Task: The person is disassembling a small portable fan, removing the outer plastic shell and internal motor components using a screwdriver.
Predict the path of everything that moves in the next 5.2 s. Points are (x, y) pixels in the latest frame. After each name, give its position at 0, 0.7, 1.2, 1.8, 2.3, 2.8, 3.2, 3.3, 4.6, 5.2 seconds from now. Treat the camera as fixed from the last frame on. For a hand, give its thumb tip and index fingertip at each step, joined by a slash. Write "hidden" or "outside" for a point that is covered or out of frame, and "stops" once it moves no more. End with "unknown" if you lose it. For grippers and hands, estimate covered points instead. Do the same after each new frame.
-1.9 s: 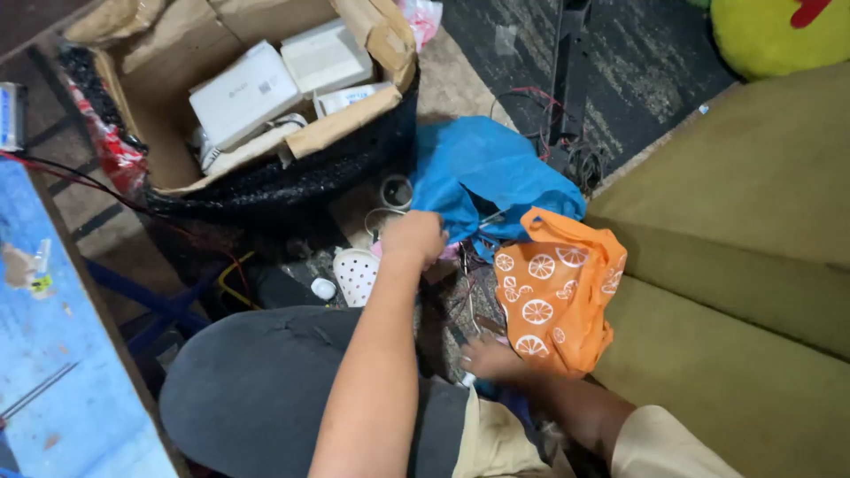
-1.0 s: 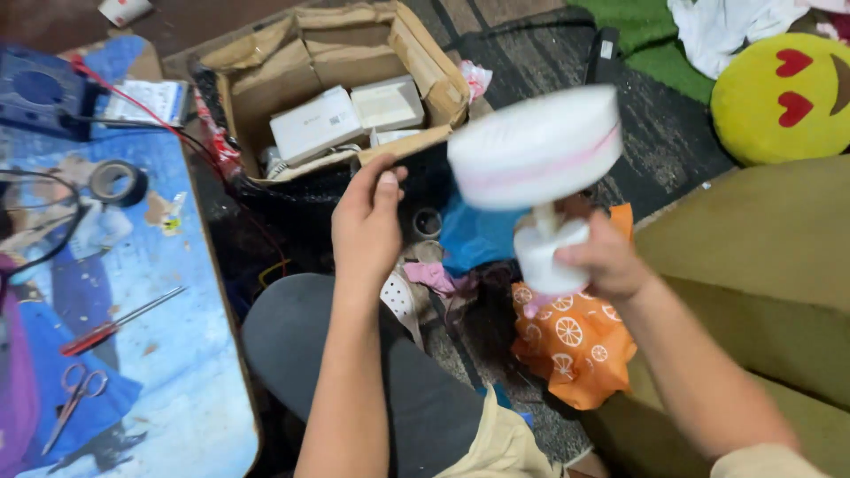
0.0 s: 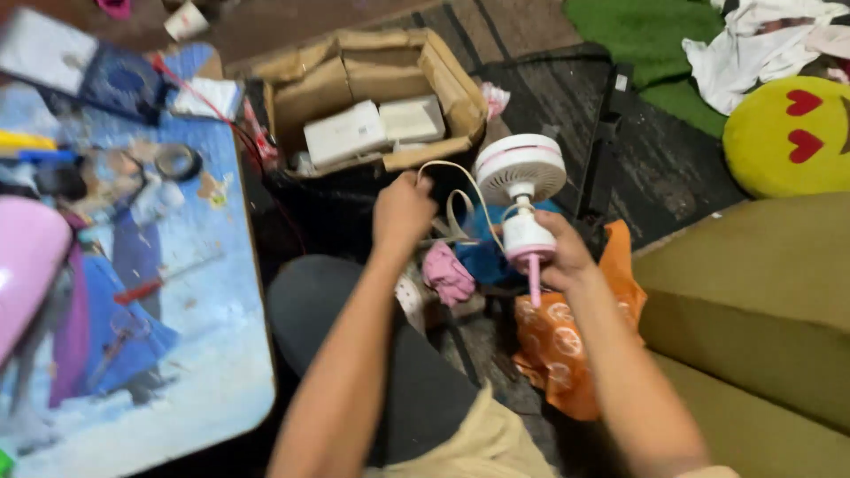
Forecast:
small white and pink fan with cord: (525, 206) (537, 204) (545, 213) (585, 210) (606, 239) (734, 117) (496, 130) (434, 170) (104, 407) (149, 366)
left hand: (434, 176)/(439, 175) (464, 162)/(469, 148) (517, 236)/(503, 202) (469, 234)/(486, 232) (397, 207)/(397, 188) (328, 473)/outside unknown
right hand: (535, 210)/(511, 226) (561, 216)/(531, 231) (572, 220)/(530, 224) (605, 210)/(555, 217) (618, 228)/(586, 240) (761, 147)/(696, 120) (523, 194)/(480, 166) (461, 240)/(423, 220) (44, 464)/(10, 431) (148, 437)/(155, 436)

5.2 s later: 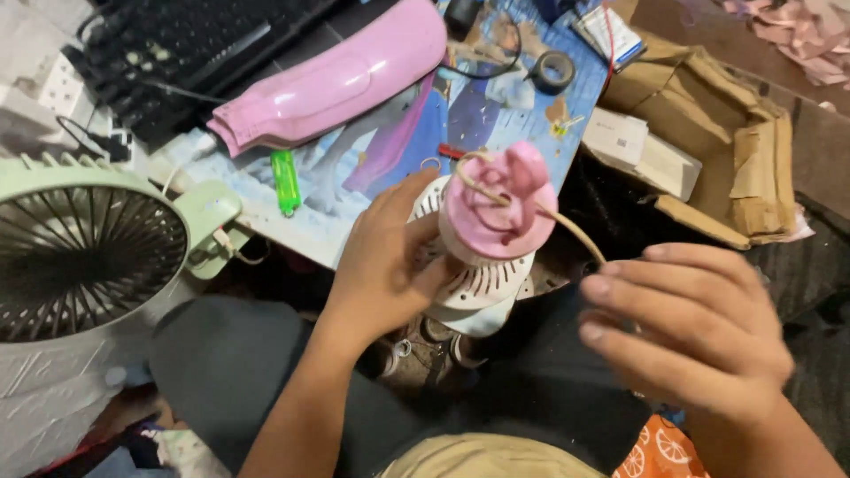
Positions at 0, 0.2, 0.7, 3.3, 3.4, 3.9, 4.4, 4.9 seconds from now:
small white and pink fan with cord: (485, 232) (497, 230) (493, 228) hidden (468, 256) (495, 236) stops
stack of pink fan blades: (332, 80) (332, 80) (332, 80) (332, 80) (332, 80) (332, 80) (371, 71) outside
left hand: (466, 259)/(466, 226) (470, 258)/(474, 213) (328, 299)/(341, 295) unknown
right hand: (596, 336)/(582, 334) (601, 368)/(594, 350) (556, 364)/(546, 352) (625, 271)/(611, 261) (605, 257)/(590, 251) (576, 220)/(565, 218) (580, 216)/(572, 214) (572, 228)/(567, 223)

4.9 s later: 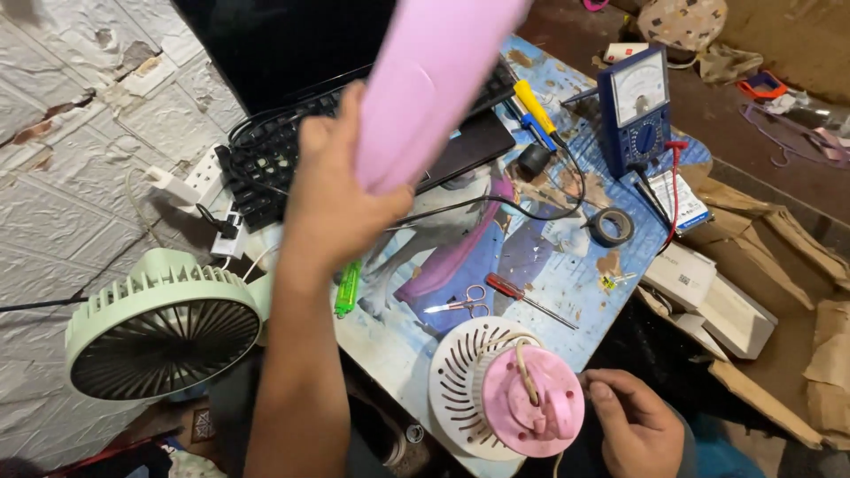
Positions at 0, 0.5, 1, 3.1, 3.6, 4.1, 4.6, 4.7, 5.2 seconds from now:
small white and pink fan with cord: (509, 394) (509, 394) (509, 394) hidden (435, 352) (467, 373) (519, 405) stops
stack of pink fan blades: (428, 86) (451, 202) (456, 209) hidden (435, 221) stops
large dark-handled screwdriver: hidden hidden hidden outside outside outside outside outside (640, 450)
left hand: (402, 195)/(352, 87) (409, 263)/(406, 187) (423, 265)/(411, 199) unknown
right hand: (596, 384)/(592, 376) (589, 380)/(577, 379) (597, 374)/(583, 372) outside outside outside outside/(584, 449) (548, 464)/(559, 445) (593, 442)/(600, 403)

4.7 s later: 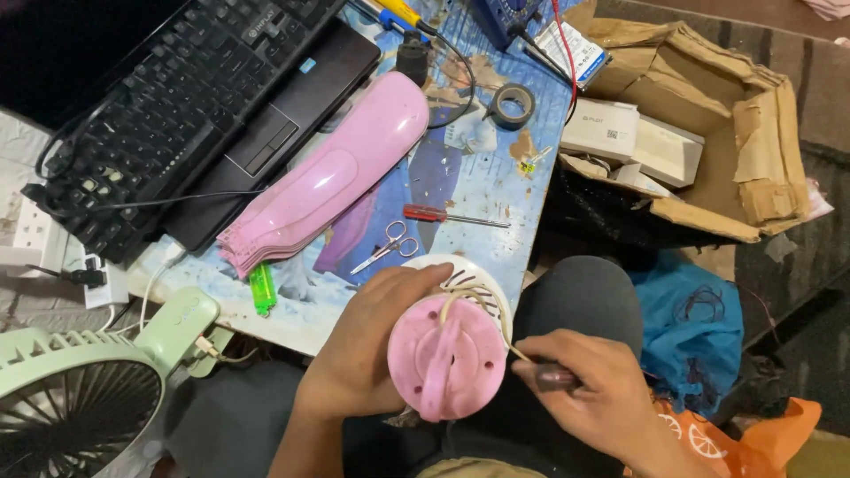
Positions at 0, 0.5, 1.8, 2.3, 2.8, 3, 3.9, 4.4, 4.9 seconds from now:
small white and pink fan with cord: (449, 343) (445, 358) (439, 327) (418, 333) (391, 328) (398, 325) (388, 322) (396, 324) (395, 325)
thin red-handled screwdriver: (453, 218) (453, 218) (453, 218) (453, 218) (445, 214) (438, 204) (468, 289) (463, 318) (478, 307)
large dark-handled screwdriver: (555, 377) (598, 325) hidden (482, 248) stops
left hand: (449, 383)/(449, 275) (436, 386)/(462, 336) (472, 400)/(445, 316) (433, 422)/(425, 324) (417, 392)/(380, 280) (431, 383)/(389, 266) (424, 353)/(386, 273) (432, 360)/(390, 269) (430, 357)/(392, 271)
right hand: (518, 372)/(523, 349) (553, 334)/(551, 293) (503, 357)/(476, 287) (488, 388)/(463, 306) (431, 220)/(423, 189) (421, 218)/(405, 197) (462, 312)/(424, 260) (405, 379)/(408, 305) (427, 339)/(418, 295)

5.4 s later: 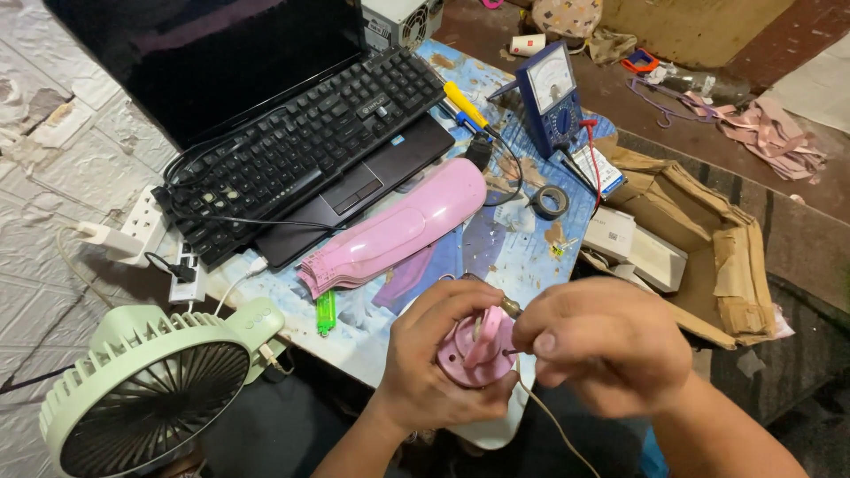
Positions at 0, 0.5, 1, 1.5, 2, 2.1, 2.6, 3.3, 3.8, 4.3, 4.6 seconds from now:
small white and pink fan with cord: (474, 349) (475, 349) (474, 351) (473, 348) (475, 347) (471, 347) (477, 347) (478, 377) stops
thin red-handled screwdriver: (531, 351) (532, 352) (529, 352) (531, 349) (533, 348) (529, 347) (542, 349) (547, 362) (553, 359) (544, 348) (547, 373)
left hand: (514, 370)/(497, 301) (517, 374)/(499, 300) (514, 368)/(497, 300) (507, 364)/(495, 300) (511, 370)/(497, 300) (510, 367)/(496, 299) (517, 371)/(502, 300) (525, 375)/(520, 312) (525, 363)/(527, 322) (512, 361)/(530, 317) (505, 372)/(534, 317)
right hand: (550, 362)/(545, 345) (543, 366)/(536, 345) (552, 355)/(531, 334) (569, 345)/(531, 328) (537, 376)/(535, 343) (551, 357)/(538, 332) (549, 360)/(541, 342) (572, 369)/(540, 318) (577, 361)/(537, 321) (571, 344)/(541, 304) (583, 382)/(542, 318)

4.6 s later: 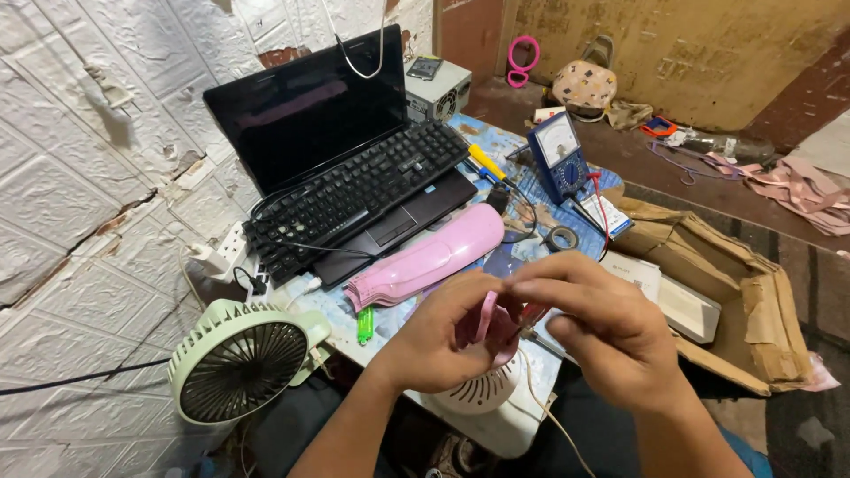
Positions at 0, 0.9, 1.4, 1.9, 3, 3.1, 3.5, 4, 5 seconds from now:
small white and pink fan with cord: (483, 352) (482, 350) (480, 349) (478, 349) (461, 357) stops
thin red-handled screwdriver: (525, 321) (535, 317) (527, 308) (531, 303) (465, 314) (466, 312) (464, 320) (472, 327) (467, 328)
left hand: (505, 345)/(525, 300) (527, 344)/(524, 310) (520, 329)/(531, 290) (503, 324)/(516, 275) (464, 339)/(465, 320) (467, 336)/(470, 323) (464, 340)/(475, 333) (470, 343)/(474, 334) (482, 344)/(472, 342)
right hand: (551, 328)/(523, 286) (533, 333)/(528, 281) (542, 319)/(525, 267) (552, 297)/(532, 262) (463, 319)/(460, 288) (460, 322)/(459, 286) (472, 321)/(450, 301) (474, 336)/(452, 311) (467, 341)/(447, 307)

